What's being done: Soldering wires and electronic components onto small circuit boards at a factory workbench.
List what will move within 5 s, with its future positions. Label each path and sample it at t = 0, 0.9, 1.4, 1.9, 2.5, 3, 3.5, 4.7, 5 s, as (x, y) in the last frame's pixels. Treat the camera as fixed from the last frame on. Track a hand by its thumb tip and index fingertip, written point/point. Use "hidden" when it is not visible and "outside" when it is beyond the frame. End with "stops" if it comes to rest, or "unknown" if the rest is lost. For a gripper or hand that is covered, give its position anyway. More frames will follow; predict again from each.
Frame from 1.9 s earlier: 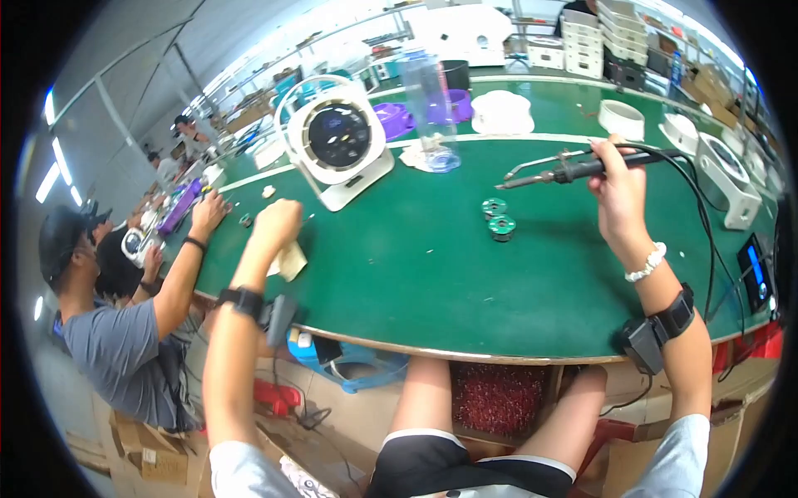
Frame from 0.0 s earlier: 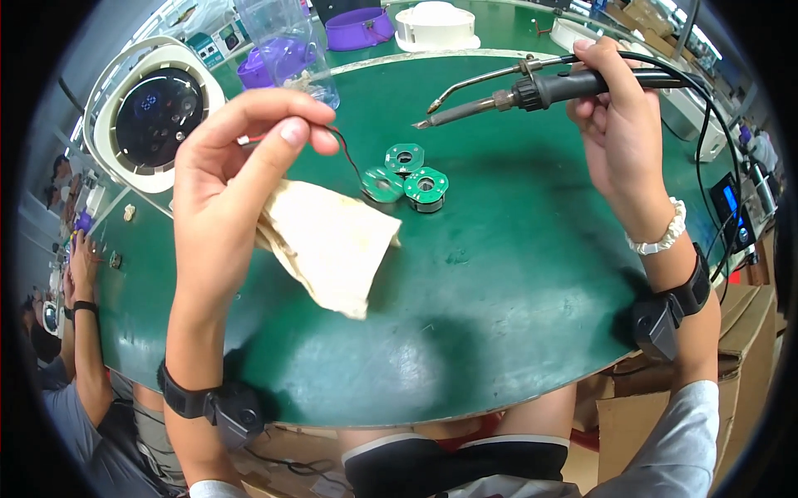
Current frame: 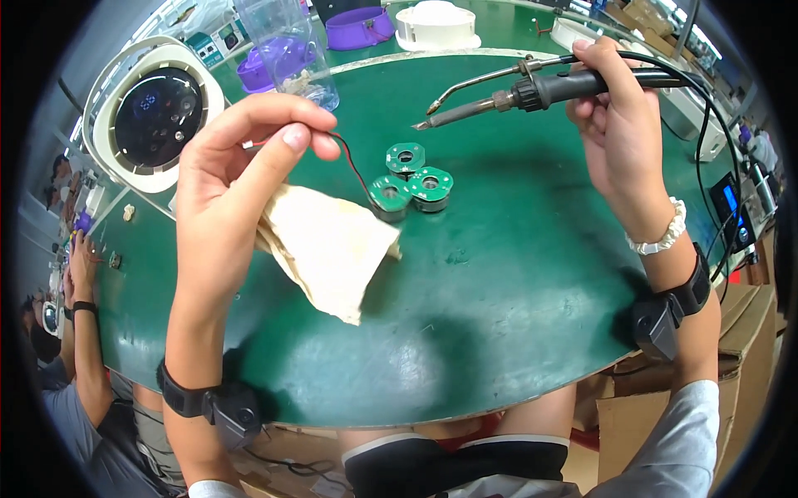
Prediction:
soldering iron: (549, 91) (521, 140) (507, 139) (507, 146) (508, 149) (510, 153) (508, 153) (501, 150) (496, 153)
cream cloth: (329, 249) (288, 241) (290, 241) (293, 243) (293, 243) (296, 242) (296, 243) (282, 253) (282, 255)
round green circuit board with coil: (389, 197) (387, 209) (379, 208) (382, 209) (382, 211) (383, 211) (382, 211) (362, 216) (361, 217)
red and black wire: (342, 141) (311, 171) (310, 168) (313, 169) (312, 169) (314, 169) (314, 170) (303, 190) (306, 190)
left hand: (301, 129)/(326, 120) (281, 172)/(288, 163) (275, 168)/(281, 159) (279, 170)/(285, 161) (280, 169)/(284, 162) (282, 169)/(285, 160) (283, 170)/(285, 161) (264, 191)/(263, 184) (261, 192)/(261, 184)
right hand: (585, 43)/(595, 69) (544, 70)/(572, 109) (528, 73)/(551, 109) (527, 85)/(537, 111) (530, 78)/(560, 114) (535, 81)/(567, 115) (530, 79)/(563, 116) (524, 78)/(552, 116) (519, 77)/(548, 121)

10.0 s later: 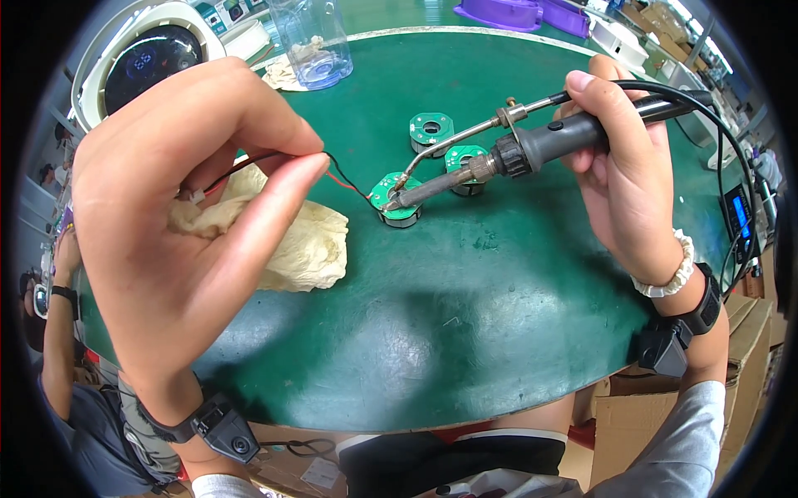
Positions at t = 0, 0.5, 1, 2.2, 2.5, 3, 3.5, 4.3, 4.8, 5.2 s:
soldering iron: (544, 147) (579, 94) (595, 71) (587, 87) (598, 88) (577, 106) (571, 113) (568, 119) stops
cream cloth: (294, 242) (275, 303) (437, 404) (130, 263) (257, 229) (356, 251) (363, 273) (361, 278) stops
round green circuit board with coil: hidden hidden (75, 299) (136, 230) (323, 165) (448, 151) (449, 150) (447, 152) stops
red and black wire: (329, 162) (315, 192) hidden hidden hidden hidden hidden hidden hidden hidden
red and black wire: hidden hidden hidden hidden (275, 138) (390, 148) (395, 163) stops
left hand: (265, 163)/(266, 148) (230, 210)/(221, 192) (476, 430)/(505, 401) (112, 230)/(114, 238) (245, 141)/(241, 159) (356, 156)/(345, 160) (372, 169)/(351, 175) (368, 171)/(348, 175) (366, 177)/(352, 183) (363, 175)/(349, 181)
right hand: (578, 69)/(598, 117) (614, 54)/(619, 83) (623, 43)/(629, 62) (611, 40)/(613, 60) (620, 48)/(628, 72) (607, 57)/(618, 90) (608, 55)/(622, 82) (596, 51)/(615, 83) stops

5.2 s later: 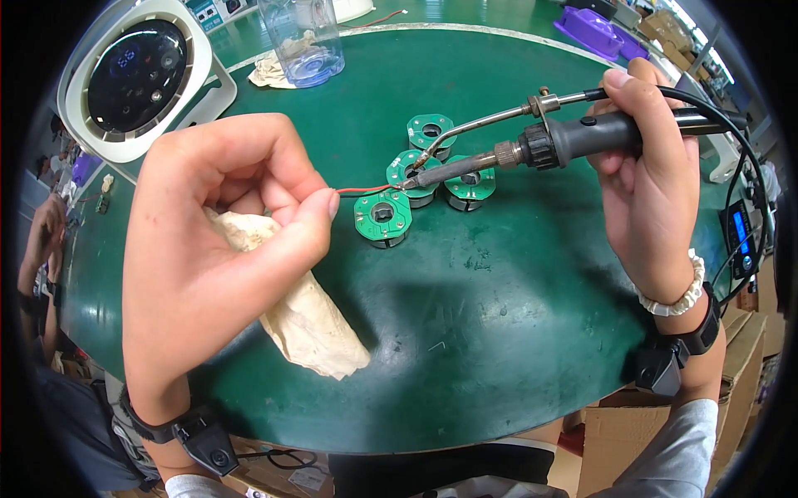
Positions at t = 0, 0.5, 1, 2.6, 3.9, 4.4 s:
soldering iron: (569, 141) (568, 142) (572, 140) (571, 146) (622, 75) (621, 76)
cream cloth: (307, 319) (306, 318) (305, 320) hidden (415, 472) outside
right hand: (611, 53)/(631, 97) (615, 60)/(626, 93) (618, 61)/(626, 97) (615, 59)/(624, 90) (660, 43)/(664, 70) (664, 53)/(661, 62)

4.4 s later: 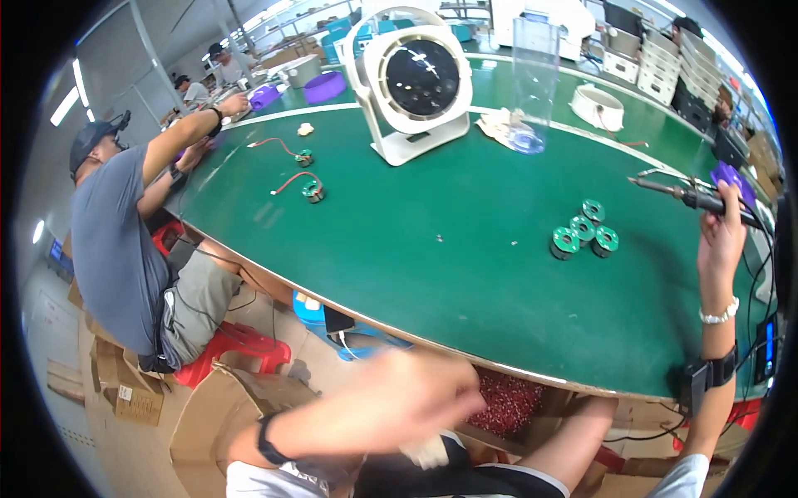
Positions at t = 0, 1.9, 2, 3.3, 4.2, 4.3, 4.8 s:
cream cloth: (426, 451) (510, 239) (510, 239) (564, 252) (552, 233) (524, 221) (548, 244)
round green circuit board with coil: (313, 192) (563, 211) (564, 211) (605, 220) (581, 197) (549, 192) (598, 226)
left hand: (471, 400)/(460, 386) (539, 202)/(548, 189) (540, 201)/(546, 188) (595, 205)/(601, 200) (576, 174)/(578, 169) (549, 167)/(554, 164) (569, 212)/(577, 209)
right hand: (727, 185)/(725, 192) (716, 181)/(709, 195) (716, 181)/(709, 195) (724, 185)/(721, 201) (721, 189)/(718, 197) stops

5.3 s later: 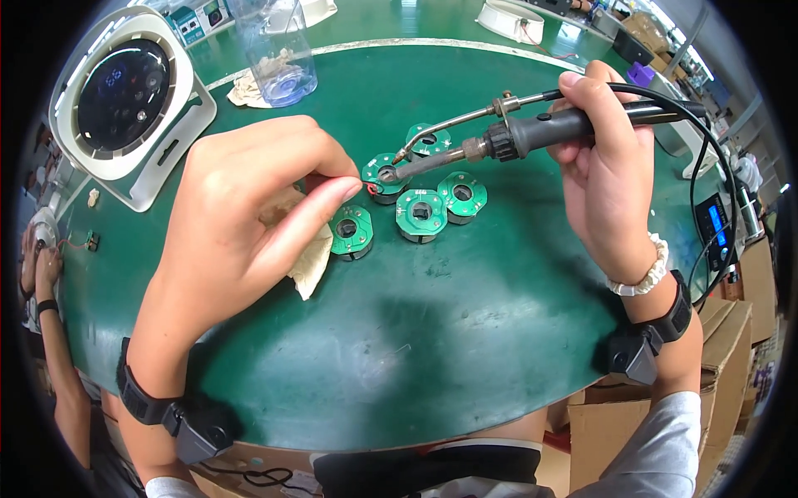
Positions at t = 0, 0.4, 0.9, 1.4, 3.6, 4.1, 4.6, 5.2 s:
soldering iron: (534, 133) (529, 135) (528, 135) hidden (523, 142) stops
cream cloth: (309, 255) (310, 260) (310, 263) (310, 261) (304, 269) (303, 269) (303, 270) (297, 272)
round green circuit board with coil: (385, 178) (383, 179) (383, 179) (383, 179) (374, 186) (372, 187) (370, 187) (379, 187)
left hand: (331, 182)/(329, 179) (340, 182)/(337, 179) (344, 184)/(338, 182) (337, 181)/(336, 179) (330, 191)/(330, 189) (333, 191)/(332, 188) (332, 191)/(332, 187) (307, 197)/(318, 191)

